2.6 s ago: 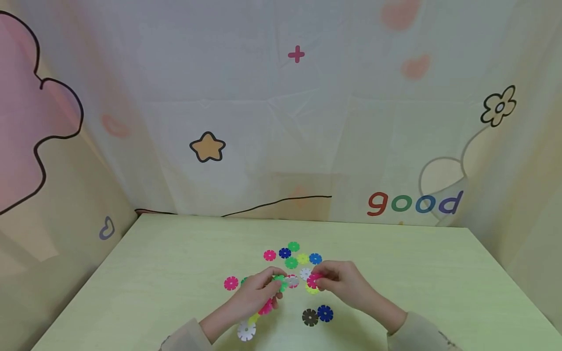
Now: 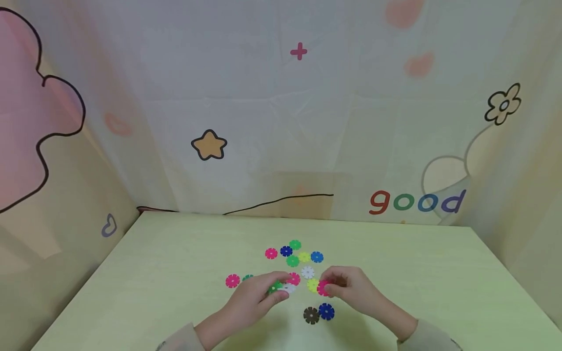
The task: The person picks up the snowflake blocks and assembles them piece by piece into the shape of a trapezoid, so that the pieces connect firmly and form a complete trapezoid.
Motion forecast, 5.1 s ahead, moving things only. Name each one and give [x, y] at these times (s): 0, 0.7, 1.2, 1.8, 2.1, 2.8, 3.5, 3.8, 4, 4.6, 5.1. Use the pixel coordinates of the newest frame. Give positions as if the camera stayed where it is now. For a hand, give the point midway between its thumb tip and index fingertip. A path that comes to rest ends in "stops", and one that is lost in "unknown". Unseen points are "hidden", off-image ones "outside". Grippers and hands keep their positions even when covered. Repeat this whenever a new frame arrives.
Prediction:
pink snowflake block: [324, 288] [350, 299] stops
yellow snowflake block: [313, 286] [313, 286] [313, 286] [313, 286] [313, 286] [319, 286] [309, 293] [308, 295] [306, 294] [305, 289] [302, 282]
left hand: [294, 278] [293, 278] [292, 279] [292, 279] [294, 279] [294, 279] [299, 280] [300, 280] [301, 280] [305, 282] [303, 275]
right hand: [321, 279] [341, 286] [325, 277] [314, 278] [312, 280] [318, 276] [308, 284] [307, 286] [306, 285] [305, 281] [327, 270]

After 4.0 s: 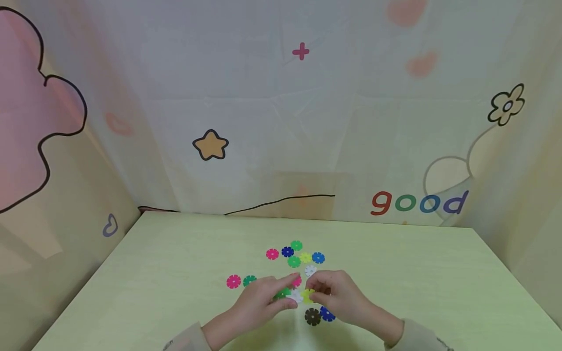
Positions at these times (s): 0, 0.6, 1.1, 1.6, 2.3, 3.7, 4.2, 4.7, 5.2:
chain of linked snowflake blocks: [284, 293] [283, 298] [281, 295] [278, 293] [278, 293] [280, 296] [280, 297] [280, 298] [295, 298]
pink snowflake block: [349, 301] [349, 301] [349, 301] [349, 301] [351, 298] [322, 288] stops
yellow snowflake block: [308, 295] [306, 290] [304, 283] [301, 282] [300, 284] [305, 293] stops
right hand: [308, 286] [306, 282] [328, 271] [345, 288] [345, 291] [319, 275] stops

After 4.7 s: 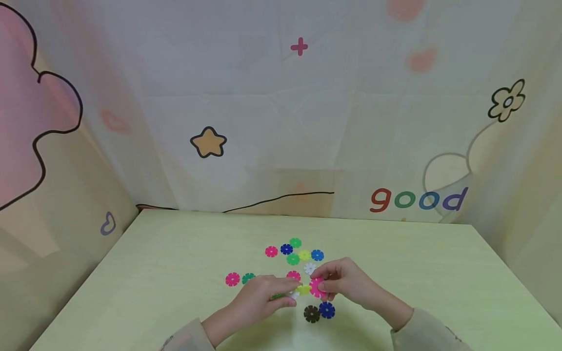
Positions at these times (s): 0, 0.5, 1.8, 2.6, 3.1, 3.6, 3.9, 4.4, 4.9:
chain of linked snowflake blocks: [279, 296] [294, 295] [295, 292] [289, 295] [280, 286] [269, 286] [269, 286] [271, 289] [273, 292]
pink snowflake block: [318, 287] [319, 289] [318, 288] [314, 286] [303, 276] [296, 276] [297, 278] [297, 281] [299, 287]
yellow snowflake block: [304, 290] [305, 291] [304, 288] [301, 286] [291, 279] [283, 277] [283, 280] [284, 283] [286, 287]
dark blue snowflake block: [327, 310] [327, 310] [327, 310] [327, 310] [327, 310] [327, 310] [325, 310] [330, 311] [334, 291]
left hand: [301, 286] [302, 285] [304, 284] [310, 278] [301, 270] [296, 269] [296, 273] [297, 275] [298, 281]
right hand: [313, 275] [315, 276] [314, 275] [312, 270] [320, 268] [325, 290] [321, 299] [326, 303] [332, 282]

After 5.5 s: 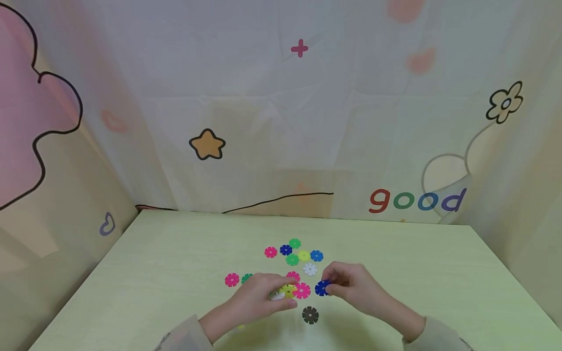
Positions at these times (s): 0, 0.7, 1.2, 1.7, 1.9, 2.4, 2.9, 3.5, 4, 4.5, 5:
chain of linked snowflake blocks: [277, 295] [279, 292] [279, 290] [253, 318] [251, 321] [249, 324] [250, 324] [249, 322] [251, 323] [253, 323] [260, 301]
pink snowflake block: [302, 291] [301, 291] [301, 287] [301, 285] [298, 287] [298, 287] [300, 292] [297, 286] [299, 289] [297, 282] [284, 266]
yellow snowflake block: [289, 291] [288, 289] [288, 287] [288, 287] [285, 288] [284, 289] [286, 293] [283, 288] [285, 290] [284, 286] [274, 275]
dark blue snowflake block: [323, 288] [313, 289] [313, 282] [312, 279] [310, 281] [308, 283] [312, 288] [317, 279] [311, 284] [307, 276] [291, 258]
left hand: [301, 285] [304, 285] [303, 280] [303, 278] [305, 280] [305, 281] [306, 287] [302, 281] [306, 284] [303, 279] [291, 263]
right hand: [323, 278] [314, 281] [311, 274] [312, 270] [310, 272] [307, 274] [311, 277] [320, 267] [313, 274] [309, 268] [315, 281]

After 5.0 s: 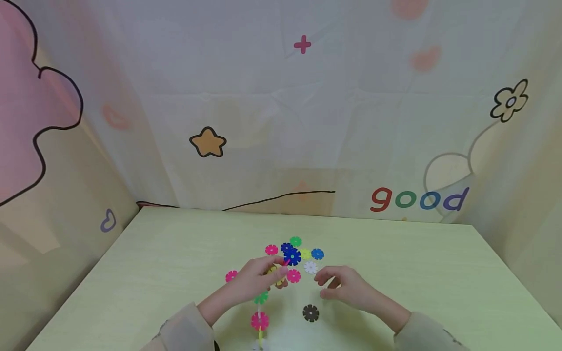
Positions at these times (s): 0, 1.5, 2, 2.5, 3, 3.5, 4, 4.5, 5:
chain of linked snowflake blocks: [261, 299] [258, 297] [268, 298] [278, 298] [284, 302] [285, 303] [286, 306] [288, 311] [293, 311]
pink snowflake block: [284, 264] [273, 262] [273, 260] [281, 260] [288, 262] [289, 262] [290, 265] [290, 269] [292, 270]
yellow snowflake block: [275, 273] [269, 275] [273, 274] [282, 275] [289, 277] [290, 279] [291, 281] [292, 285] [295, 285]
dark blue snowflake block: [292, 256] [278, 252] [273, 247] [280, 248] [287, 250] [287, 251] [288, 253] [288, 257] [291, 258]
brown snowflake block: [311, 313] [320, 307] [317, 283] [306, 266] [300, 262] stops
left hand: [292, 261] [283, 255] [278, 240] [287, 242] [291, 246] [293, 247] [293, 249] stops
right hand: [315, 279] [316, 297] [319, 274] [310, 260] [305, 256] [304, 256] [303, 259] stops

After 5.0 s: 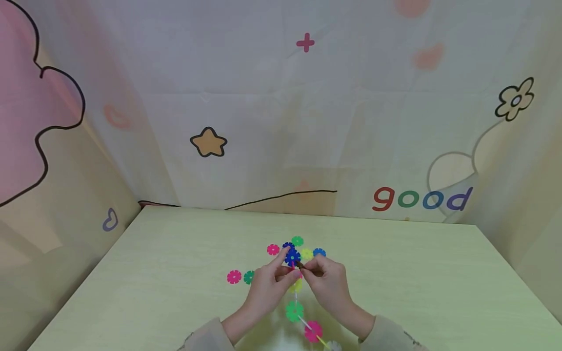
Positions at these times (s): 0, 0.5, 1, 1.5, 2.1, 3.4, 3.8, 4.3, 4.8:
chain of linked snowflake blocks: [294, 311] [308, 308] [310, 312] [293, 307] [284, 305] [293, 305] [297, 304] [299, 306] [301, 308]
yellow snowflake block: [297, 285] [300, 285] [298, 291] [280, 288] [272, 289] [284, 288] [289, 289] [291, 291] [293, 294]
dark blue snowflake block: [292, 258] [288, 262] [284, 271] [266, 270] [258, 270] [271, 269] [275, 271] [277, 273] [279, 277]
brown snowflake block: [300, 265] [301, 265] [296, 274] [277, 272] [271, 274] [284, 272] [289, 274] [289, 276] [292, 280]
white snowflake block: [312, 267] [312, 267] [312, 267] [312, 267] [311, 265] [315, 269] [305, 277] [303, 280] [304, 283]
left hand: [297, 252] [298, 257] [300, 262] [283, 261] [277, 263] [289, 262] [293, 263] [295, 264] [297, 270]
right hand: [303, 263] [302, 261] [298, 267] [312, 259] [309, 261] [314, 261] [306, 268] [303, 271] [303, 275]

